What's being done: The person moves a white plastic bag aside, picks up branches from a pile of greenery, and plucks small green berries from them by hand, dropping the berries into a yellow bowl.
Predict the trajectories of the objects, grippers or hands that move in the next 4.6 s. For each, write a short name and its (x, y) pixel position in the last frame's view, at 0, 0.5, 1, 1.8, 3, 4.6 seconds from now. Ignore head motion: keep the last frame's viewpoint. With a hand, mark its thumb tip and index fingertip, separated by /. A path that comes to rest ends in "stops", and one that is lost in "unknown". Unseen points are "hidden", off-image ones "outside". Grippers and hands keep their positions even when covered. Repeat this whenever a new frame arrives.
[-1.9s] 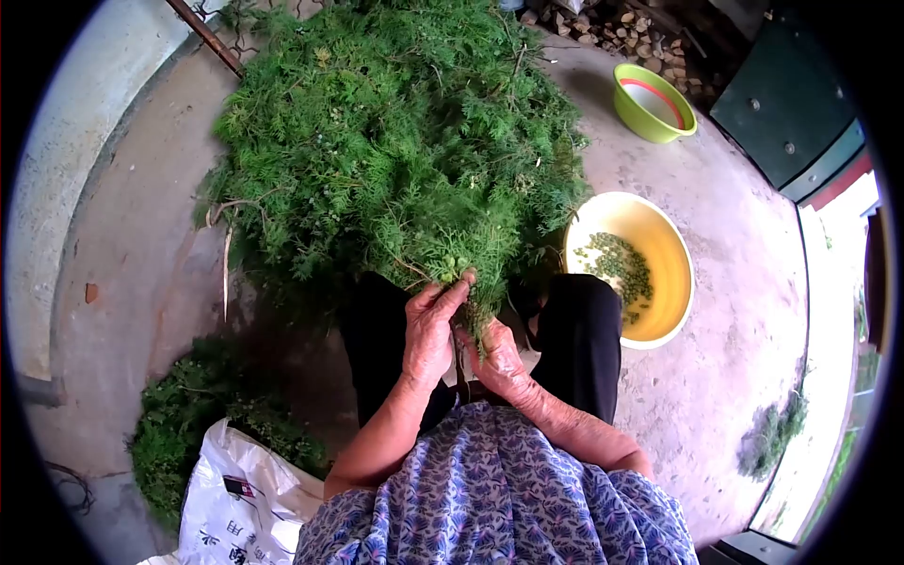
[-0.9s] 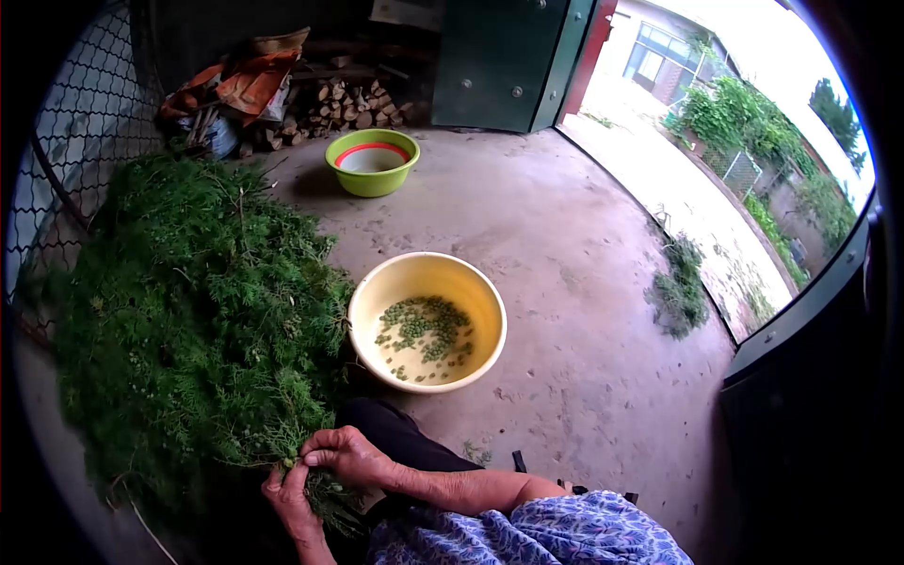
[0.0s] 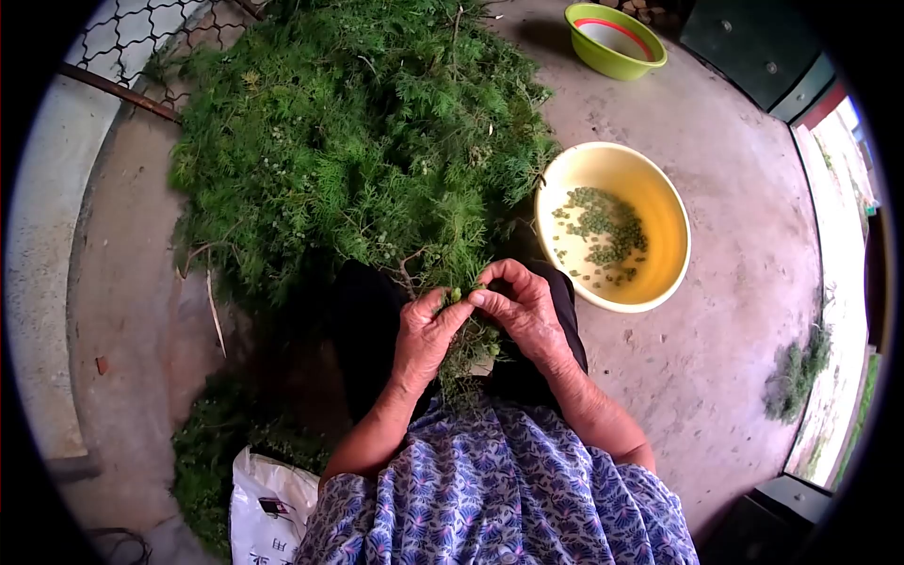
green cypress branch with berries: (445, 275) (418, 293) (414, 295) (405, 296) (406, 300) (376, 299)
left hand: (470, 306)/(472, 295) (439, 315)/(444, 310) (439, 326)/(439, 326) (424, 316)/(416, 305) (441, 333)/(439, 329) (361, 307)/(367, 308)
right hand: (475, 295)/(479, 287) (469, 281)/(468, 284) (433, 329)/(431, 306) (454, 320)/(452, 310) (447, 325)/(443, 323) (537, 245)/(521, 247)

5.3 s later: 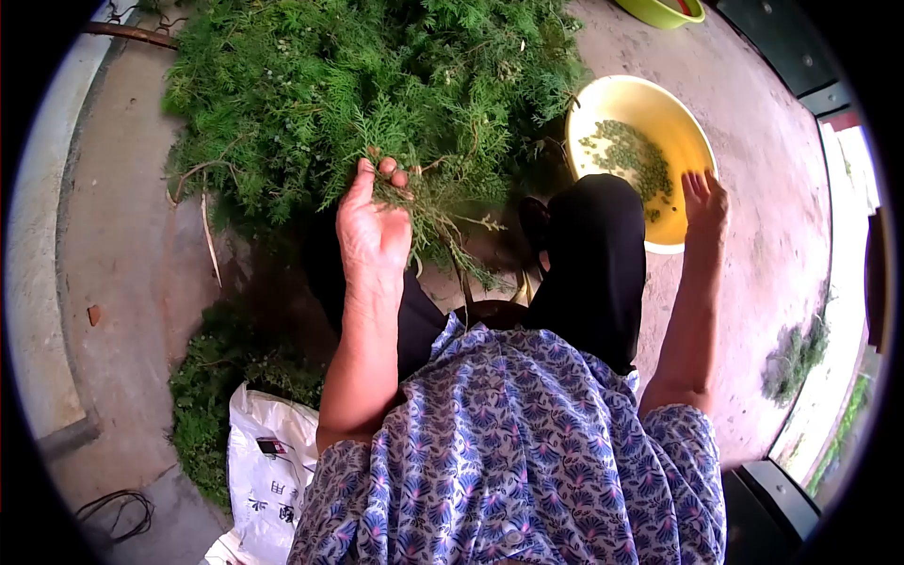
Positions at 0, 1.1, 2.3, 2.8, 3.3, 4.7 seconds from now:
green cypress branch with berries: (403, 177) (419, 185) (384, 163) (372, 186) (382, 171) (378, 201)
left hand: (360, 162)/(375, 158) (382, 258)/(384, 248) (266, 188)/(267, 171) (460, 169)/(435, 141) (407, 170)/(412, 170) (420, 221)/(429, 225)
right hand: (710, 174)/(703, 170) (444, 254)/(439, 243) (462, 261)/(456, 235) (473, 259)/(462, 247) (460, 283)/(451, 251) (450, 204)/(449, 191)

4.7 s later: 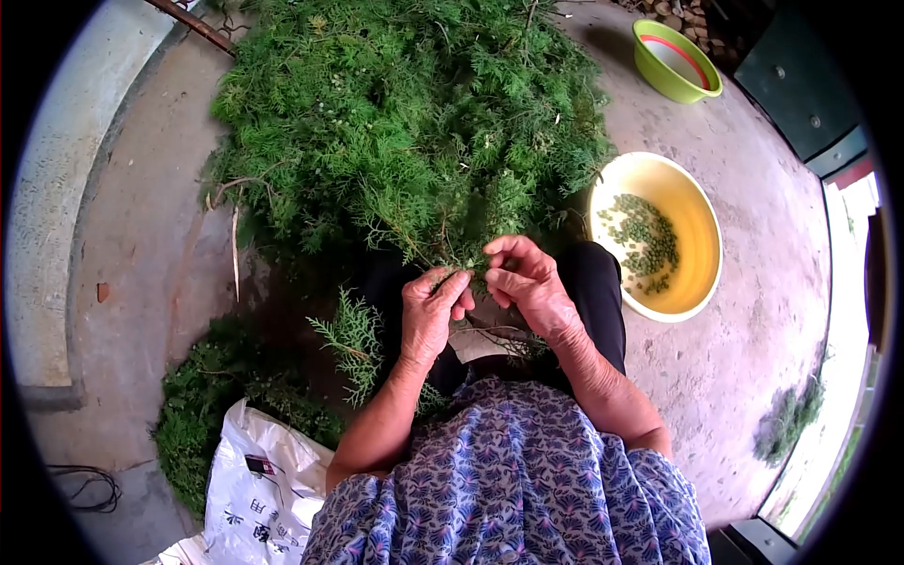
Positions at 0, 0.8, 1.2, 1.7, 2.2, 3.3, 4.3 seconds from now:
left hand: (464, 274)/(471, 279) (460, 281)/(465, 294) (443, 275)/(451, 285) (465, 276)/(468, 270) (467, 275)/(472, 270) (470, 280)/(475, 281) (450, 276)/(456, 280)
right hand: (496, 263)/(495, 252) (674, 225)/(652, 217) (518, 234)/(504, 232) (470, 287)/(460, 273) (493, 248)/(490, 236) (476, 254)/(473, 260) (476, 281)/(464, 263)

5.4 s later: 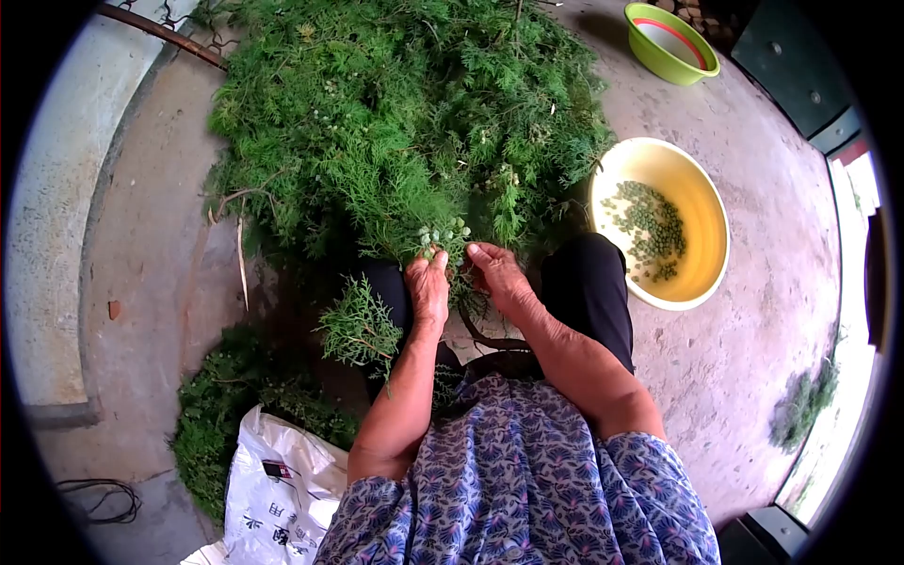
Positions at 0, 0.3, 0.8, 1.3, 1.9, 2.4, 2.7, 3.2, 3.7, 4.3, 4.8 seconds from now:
right hand: (470, 250)/(464, 252) (472, 243)/(470, 248) (467, 262)/(469, 259) (465, 263)/(469, 261) (491, 234)/(488, 237) (491, 231)/(478, 246) (484, 243)/(477, 245) (486, 249)/(482, 242) (490, 247)/(484, 244) (503, 235)/(496, 236) (488, 231)/(484, 238)

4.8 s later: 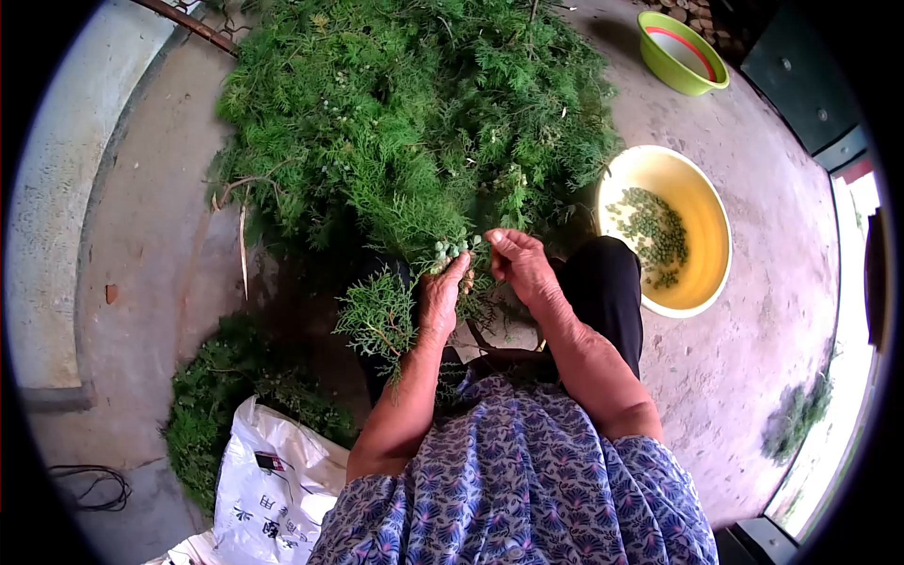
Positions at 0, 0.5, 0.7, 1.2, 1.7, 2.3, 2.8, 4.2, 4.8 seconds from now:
left hand: (466, 255)/(466, 255) (474, 258)/(465, 252) (477, 261)/(467, 249) (478, 267)/(473, 259) (484, 272)/(476, 258) (472, 260)/(475, 270) (471, 258)/(476, 262) (478, 266)/(480, 268) (469, 265)/(473, 266)
right hand: (498, 230)/(493, 237) (480, 244)/(477, 249) (479, 247)/(477, 255) (502, 232)/(497, 237) (480, 253)/(479, 252) (501, 235)/(504, 233) (483, 246)/(487, 253) (481, 258)/(482, 253) (486, 254)/(480, 255)

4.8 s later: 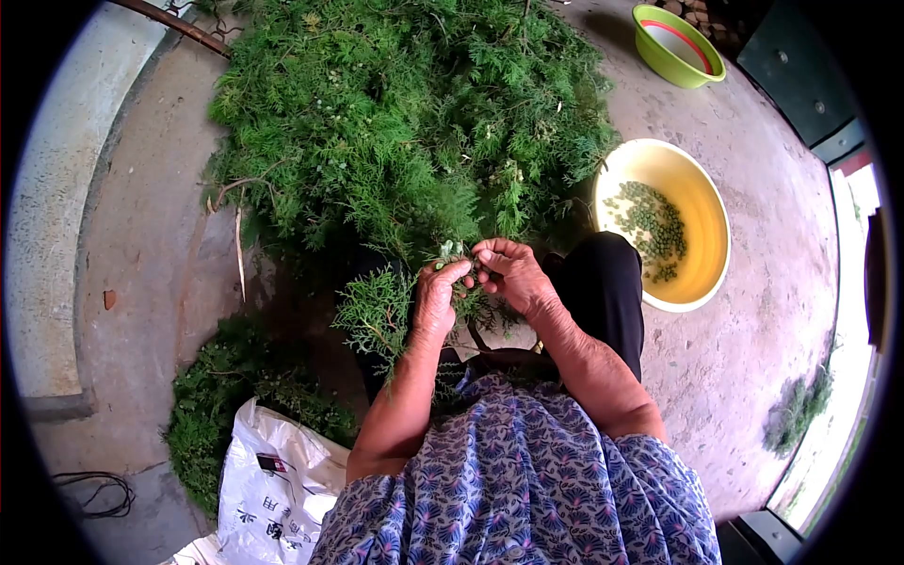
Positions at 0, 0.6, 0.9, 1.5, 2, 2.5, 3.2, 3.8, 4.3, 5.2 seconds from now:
left hand: (465, 263)/(469, 264) (476, 262)/(474, 272) (476, 265)/(473, 271) (469, 259)/(475, 260) (473, 260)/(472, 253) (468, 258)/(469, 251) (473, 263)/(474, 253) (483, 273)/(482, 268) stops
right hand: (482, 252)/(476, 252) (479, 257)/(469, 241) (478, 259)/(475, 251) (502, 230)/(497, 237) (544, 200)/(530, 204) (720, 241)/(705, 246) (495, 261)/(485, 240) (487, 264)/(485, 255) (500, 249)/(495, 245) (500, 246)/(497, 242)

